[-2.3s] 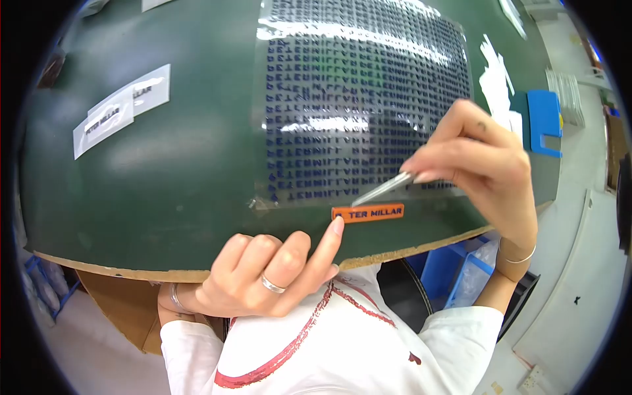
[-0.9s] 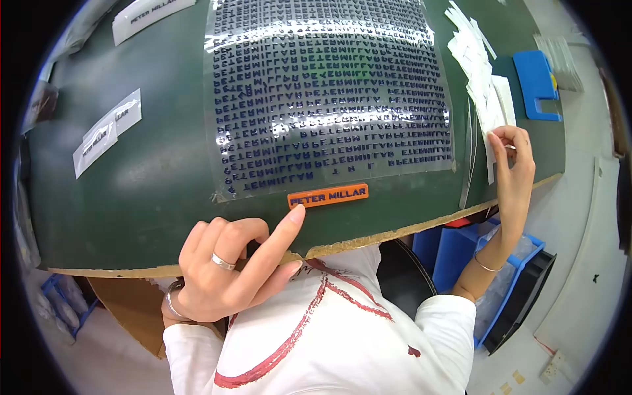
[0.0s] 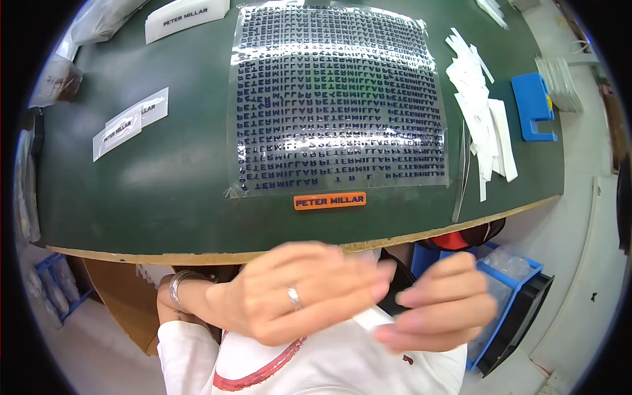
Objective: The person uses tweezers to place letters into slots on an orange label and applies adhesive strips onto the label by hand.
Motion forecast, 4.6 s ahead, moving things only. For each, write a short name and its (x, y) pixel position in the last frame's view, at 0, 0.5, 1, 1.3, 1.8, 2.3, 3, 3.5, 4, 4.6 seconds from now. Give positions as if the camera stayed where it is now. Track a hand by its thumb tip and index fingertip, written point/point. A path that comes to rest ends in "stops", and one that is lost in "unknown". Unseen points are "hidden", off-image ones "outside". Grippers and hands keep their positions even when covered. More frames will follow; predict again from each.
narrow adhesive strip: (373, 318) (330, 292) (267, 304) (244, 301) (244, 306) (349, 258) (364, 250) (363, 252) (348, 243) (332, 202)
left hand: (332, 285)/(364, 272) (294, 291)/(324, 273) (246, 303)/(264, 289) (203, 289)/(210, 282) (229, 313)/(242, 308) (178, 292)/(174, 282) (323, 261)/(316, 208) (325, 260)/(320, 209) (315, 264)/(307, 248) (281, 199)/(277, 213)
right hand: (385, 310)/(397, 318) (323, 301)/(333, 296) (281, 297)/(277, 300) (272, 318)/(268, 320) (258, 311)/(253, 316) (354, 273)/(368, 258) (376, 249)/(397, 225) (372, 249)/(393, 226) (359, 244)/(386, 218) (362, 186)/(382, 184)

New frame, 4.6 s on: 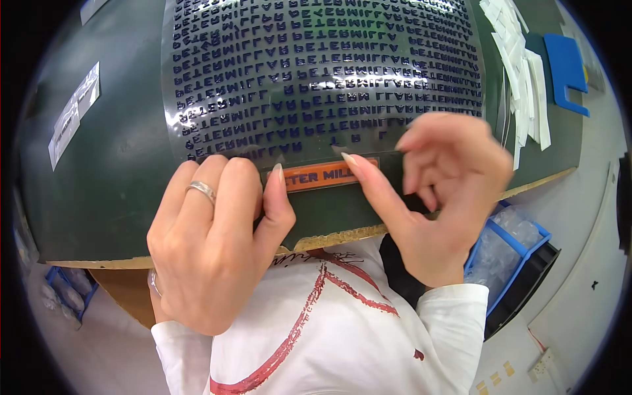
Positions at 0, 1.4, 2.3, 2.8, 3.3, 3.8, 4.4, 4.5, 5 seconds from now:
orange slotted label: (323, 176) (323, 176) (323, 176) (323, 176) (323, 176) (323, 176) (328, 175) (304, 159) (304, 159)
wide clear film with white backing: hidden (422, 230) (284, 310) (238, 198) (239, 198) (249, 192) (247, 234) (267, 253) (339, 210)
left hand: (246, 174)/(240, 200) (348, 294)/(409, 218) (278, 314)/(230, 298) (215, 196)/(159, 198) (220, 193)/(173, 189) (193, 199)/(189, 200) (214, 244)/(202, 257) (246, 308)/(219, 313) (304, 258)/(324, 248)
right hand: (371, 150)/(406, 150) (417, 210)/(453, 178) (478, 324)/(505, 275) (379, 165)/(436, 163) (313, 244)/(312, 187) (366, 180)/(401, 143) (378, 168)/(432, 169) (393, 212)/(459, 202) (374, 202)/(411, 170)

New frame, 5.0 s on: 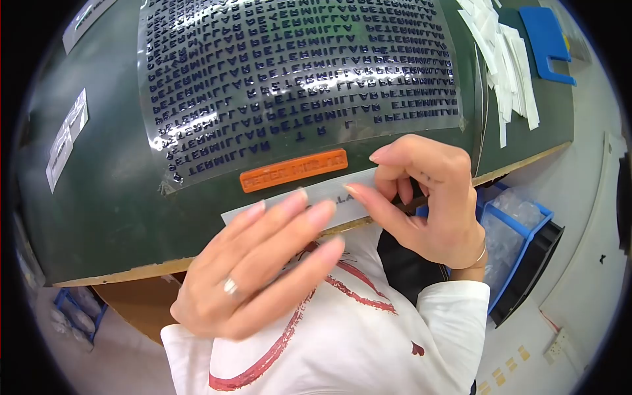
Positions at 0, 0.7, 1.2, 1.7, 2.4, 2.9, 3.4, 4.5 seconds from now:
metal tweezers: (482, 123) (482, 123) (495, 87) (481, 93) (473, 93) (365, 137) (362, 123) (460, 97)
orange slotted label: (294, 170) (294, 170) (294, 170) (294, 170) (294, 170) (285, 157) (287, 155) (291, 144)
wide clear film with white backing: (311, 202) (316, 222) (64, 163) (62, 155) stops
left hand: (285, 253)/(300, 240) (296, 258)/(308, 245) (57, 201)/(55, 173) (260, 202)/(297, 158) (257, 201)/(298, 163) (252, 226)/(267, 169) (296, 221)/(286, 153) (271, 223)/(259, 152)
right hand: (350, 192)/(376, 154) (471, 110)/(494, 106) (487, 107)/(497, 104) (484, 114)/(487, 97) (479, 109)/(481, 97) (405, 146)/(395, 125) (394, 146)/(383, 117) (471, 113)/(475, 96)

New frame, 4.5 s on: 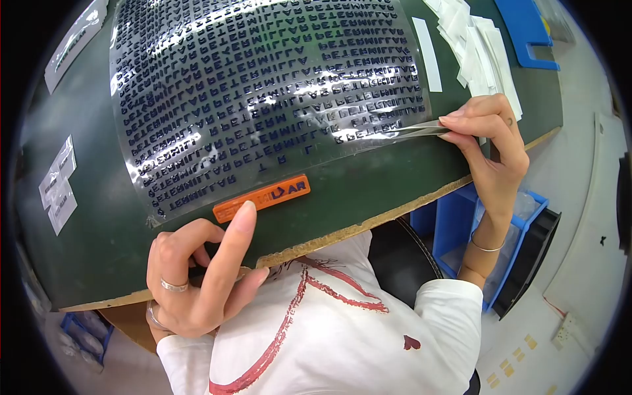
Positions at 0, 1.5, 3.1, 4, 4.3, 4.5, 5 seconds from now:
metal tweezers: (427, 128) (304, 189) (332, 198) (332, 196) (338, 188) (344, 175) (330, 156)
orange slotted label: (263, 197) (270, 201) (274, 201) stops
left hand: (257, 267)/(235, 209) (262, 263)/(242, 208) (280, 273)/(255, 218) unknown
right hand: (445, 131)/(448, 115) (345, 192)/(331, 173) (367, 202)/(362, 184) (368, 198)/(358, 185) (371, 191)/(363, 176) (381, 176)/(374, 162) (374, 150)/(355, 136)

